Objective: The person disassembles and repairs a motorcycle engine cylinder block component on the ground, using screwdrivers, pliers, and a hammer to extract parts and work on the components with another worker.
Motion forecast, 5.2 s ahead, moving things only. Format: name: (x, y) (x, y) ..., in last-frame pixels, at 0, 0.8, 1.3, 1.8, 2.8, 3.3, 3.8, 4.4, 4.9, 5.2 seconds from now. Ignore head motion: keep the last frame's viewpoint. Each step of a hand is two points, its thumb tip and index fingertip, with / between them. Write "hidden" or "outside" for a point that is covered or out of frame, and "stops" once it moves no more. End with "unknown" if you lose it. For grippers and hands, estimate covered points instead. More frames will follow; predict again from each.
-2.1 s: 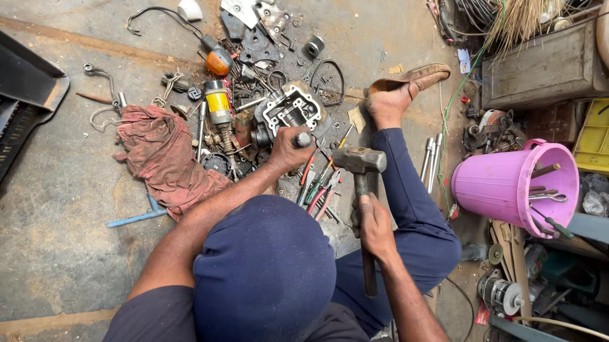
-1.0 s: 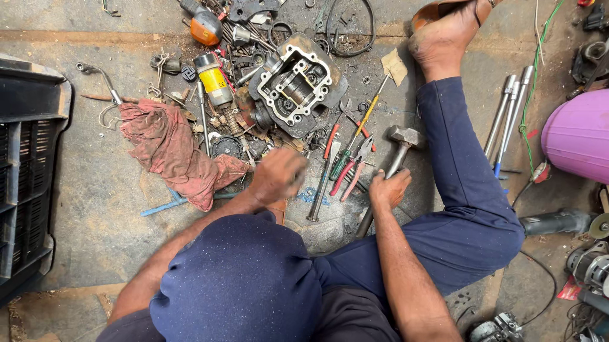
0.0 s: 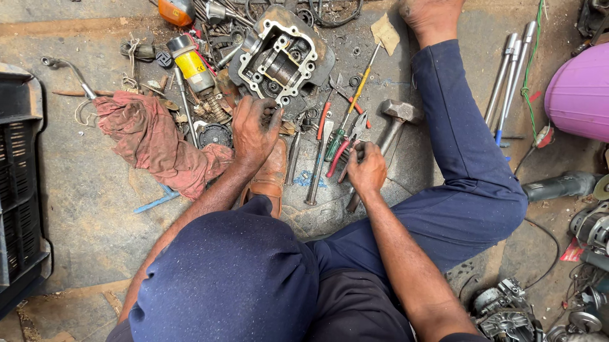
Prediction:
red and pink handled pliers: (346, 147) (343, 159) (288, 157) (290, 152) (283, 148) (284, 148) (286, 148) (302, 157) (317, 159) (320, 160)
engine cylinder head: (282, 60) (285, 60) (285, 65) (286, 66) (286, 69) (286, 69) (286, 70) (288, 71) (296, 71) (305, 73)
left hand: (280, 113)/(272, 105) (254, 69)/(230, 45) (265, 81)/(240, 65) (264, 83)/(237, 67) (268, 80)/(240, 65) (269, 80)/(240, 65) (268, 79)/(241, 63) (271, 83)/(244, 49) (288, 86)/(257, 47) (302, 96)/(277, 49)
right hand: (355, 152)/(361, 150) (348, 182)/(341, 154) (306, 184)/(303, 173) (294, 182)/(296, 170) (281, 160)/(265, 154) (281, 160)/(269, 155) (285, 155)/(272, 158) (300, 171)/(294, 171) (318, 176)/(312, 167) (323, 176)/(316, 168)

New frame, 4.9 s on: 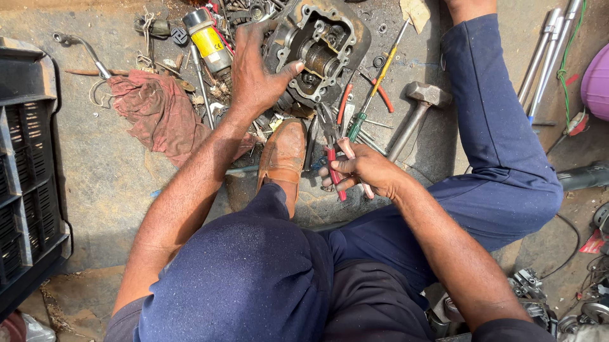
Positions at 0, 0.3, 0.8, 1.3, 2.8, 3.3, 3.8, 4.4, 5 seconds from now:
red and pink handled pliers: (337, 144) (342, 146) (350, 138) (338, 142) (329, 150) (328, 147) (323, 147) (310, 150) (313, 152)
engine cylinder head: (317, 50) (328, 52) (338, 49) (338, 46) (340, 51) (341, 49) (339, 52) (333, 56) (332, 55)
left hand: (305, 67)/(274, 24) (320, 77)/(296, 27) (328, 84)/(321, 31) (333, 78)/(324, 26) (332, 77)/(325, 38) (334, 77)/(324, 38) (332, 78)/(322, 41) (327, 78)/(315, 40) (324, 73)/(311, 32)
right hand: (333, 161)/(327, 153) (339, 162)/(332, 153) (348, 153)/(340, 149) (339, 158)/(331, 155) (326, 161)/(319, 158) (331, 159)/(319, 154) (324, 159)/(305, 155) (306, 158)/(296, 156) (308, 167)/(304, 159)

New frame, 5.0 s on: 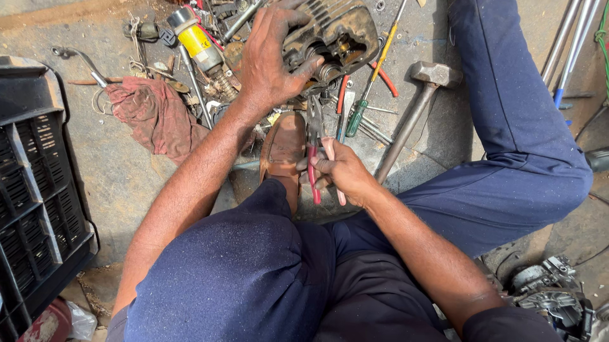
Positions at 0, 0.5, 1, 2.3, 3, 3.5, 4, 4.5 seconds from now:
red and pink handled pliers: (318, 143) (330, 133) (329, 134) (326, 138) (325, 136) (322, 126) (333, 104) (325, 129)
engine cylinder head: (328, 40) (333, 37) (337, 33) (332, 38) (330, 39) (311, 37) (290, 41) (309, 34)
left hand: (322, 60)/(303, 18) (327, 50)/(309, 13) (333, 45)/(314, 11) (322, 49)/(313, 8) (316, 41)/(295, 3) (295, 27)/(267, 0) (278, 20)/(243, 6) (296, 26)/(256, 2)
right hand: (314, 158)/(310, 150) (331, 152)/(335, 140) (326, 148)/(321, 144) (312, 146)/(314, 145) (313, 144)/(313, 142) (310, 140)/(312, 133) (319, 125)/(320, 114) (320, 145)/(312, 131)

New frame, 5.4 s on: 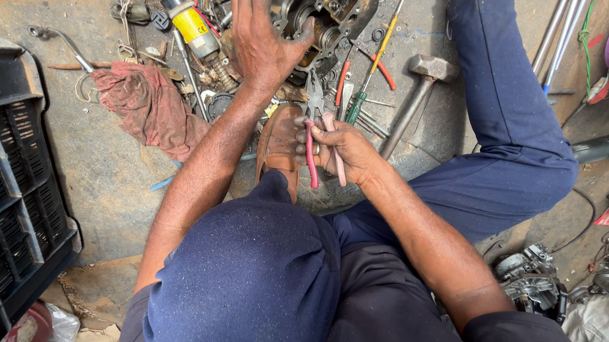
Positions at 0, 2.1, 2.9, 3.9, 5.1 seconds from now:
red and pink handled pliers: (318, 119) (319, 108) (340, 120) (323, 123) (317, 117)
engine cylinder head: (319, 27) hidden (311, 27) (320, 29) (299, 34)
right hand: (314, 127)/(301, 121) (301, 112)/(306, 119) (334, 131)/(330, 129) (310, 128)/(313, 135) (300, 120)/(302, 122)

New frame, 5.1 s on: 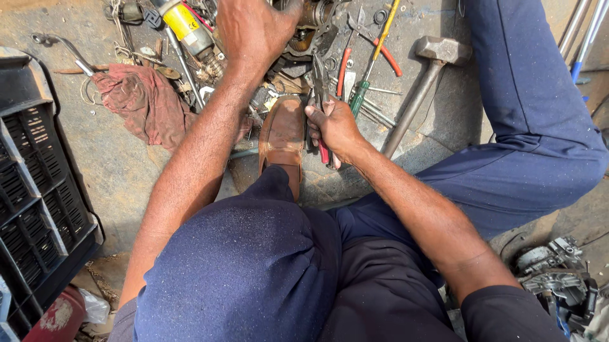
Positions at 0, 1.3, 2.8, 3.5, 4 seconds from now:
red and pink handled pliers: (323, 106) (338, 106) (390, 94) (378, 90) (378, 90)
engine cylinder head: (300, 21) (285, 21) (286, 25) (279, 16) (284, 19)
green-handled screwdriver with yellow shaft: (378, 48) (378, 48) (378, 48) (381, 38) (365, 107)
left hand: outside (275, 13)/outside (275, 15)/outside outside (299, 35)/(235, 4)
right hand: (306, 110)/(308, 112) (336, 130)/(334, 105) (382, 113)/(400, 88) (361, 77)/(376, 79) (390, 159)/(395, 126)

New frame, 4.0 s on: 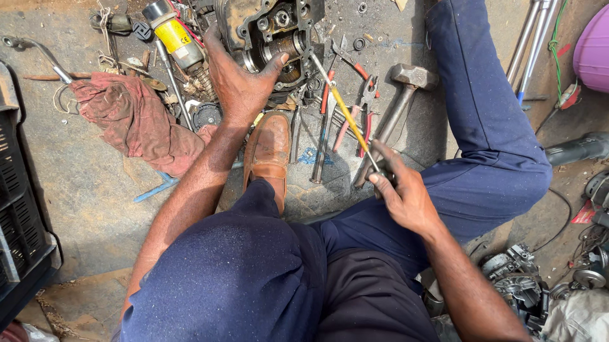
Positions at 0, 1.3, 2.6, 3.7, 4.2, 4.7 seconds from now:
red and pink handled pliers: (360, 112) (360, 112) (360, 112) (359, 110) (343, 129) (315, 125)
engine cylinder head: (269, 40) (286, 36) (281, 42) (274, 45) (277, 47) (279, 49)
green-handled screwdriver with yellow shaft: (350, 123) (366, 145) (404, 97) (384, 53) stops
left hand: (284, 56)/(223, 23) (297, 66)/(238, 33) (270, 38)/(216, 10) (261, 36)/(209, 6) (265, 43)/(214, 16) (271, 49)/(220, 21)
right hand: (370, 173)/(373, 143) (392, 173)/(378, 152) (419, 126)/(420, 105) (343, 121)/(370, 119) (332, 147)/(329, 135) (319, 149)/(304, 134)

